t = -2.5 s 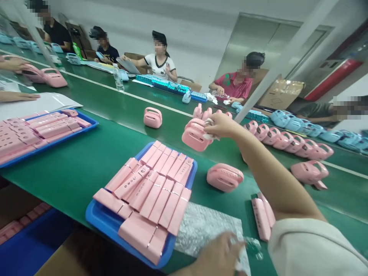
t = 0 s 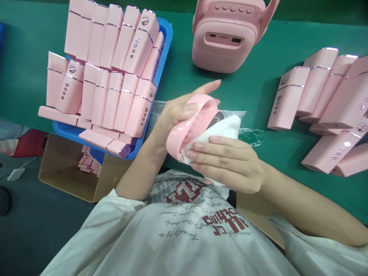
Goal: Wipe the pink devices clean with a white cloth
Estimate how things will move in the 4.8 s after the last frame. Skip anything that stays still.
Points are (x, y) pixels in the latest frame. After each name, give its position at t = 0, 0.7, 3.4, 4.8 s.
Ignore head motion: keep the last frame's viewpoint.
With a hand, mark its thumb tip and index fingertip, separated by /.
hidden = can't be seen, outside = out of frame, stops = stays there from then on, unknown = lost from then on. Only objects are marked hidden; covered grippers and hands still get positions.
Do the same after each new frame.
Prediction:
white cloth: (221, 132) (214, 120) (194, 97) (242, 104)
pink speaker with handle: (193, 126) (189, 128) (198, 91) (206, 101)
left hand: (200, 109)/(215, 86) (184, 91)/(200, 81) (200, 134)/(195, 95) (170, 85)/(214, 97)
right hand: (210, 170)/(194, 162) (217, 143)/(214, 121) (199, 141)/(161, 125) (265, 85)/(223, 92)

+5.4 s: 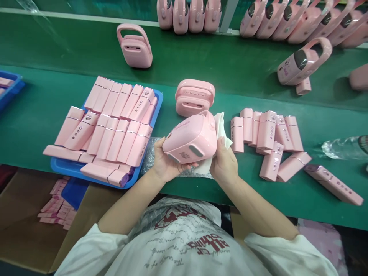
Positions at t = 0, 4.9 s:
white cloth: (221, 134) outside
pink speaker with handle: (136, 48) (200, 55)
right hand: (219, 135)/(197, 126) outside

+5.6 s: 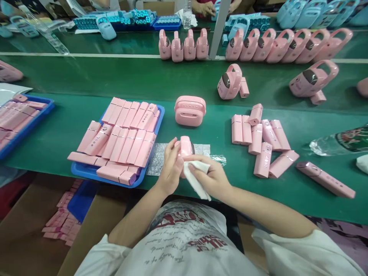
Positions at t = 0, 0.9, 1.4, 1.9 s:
white cloth: (197, 176) (195, 155) (209, 142) (220, 164)
pink speaker with handle: (185, 151) (184, 156) (195, 162) (198, 169)
left hand: (180, 159)/(184, 141) (182, 156)/(185, 142) (199, 176)/(204, 159) (204, 191)/(208, 164)
right hand: (191, 165)/(183, 160) (196, 162)/(183, 150) (208, 141)/(197, 142) (207, 176)/(200, 159)

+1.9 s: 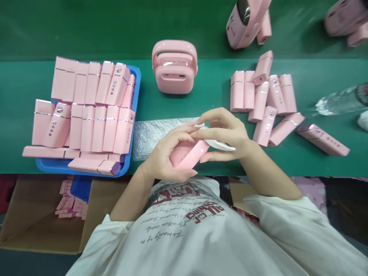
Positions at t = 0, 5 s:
pink rectangular microphone: (95, 165) (106, 167)
left hand: (198, 177)/(201, 145) (96, 176)/(106, 161)

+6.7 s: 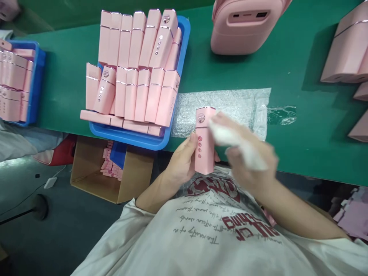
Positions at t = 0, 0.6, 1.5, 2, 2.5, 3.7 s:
white cloth: hidden (225, 143) (260, 134) outside outside (314, 117)
pink speaker with handle: (244, 25) (244, 25) (244, 25) (244, 25) (241, 11) (229, 110)
pink rectangular microphone: (205, 140) (214, 141) (232, 143) (356, 113) outside outside

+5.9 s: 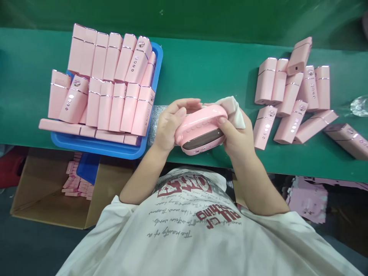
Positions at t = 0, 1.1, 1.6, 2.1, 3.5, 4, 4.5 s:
white cloth: (232, 110) (234, 117) hidden hidden outside (359, 104) (208, 127)
pink speaker with handle: (201, 130) (210, 141) (209, 151) hidden (213, 160) (219, 159) hidden
left hand: (183, 110)/(197, 106) (193, 159)/(195, 124) (184, 168)/(199, 125) unknown
right hand: (217, 117)/(211, 108) (253, 106)/(232, 99) unknown

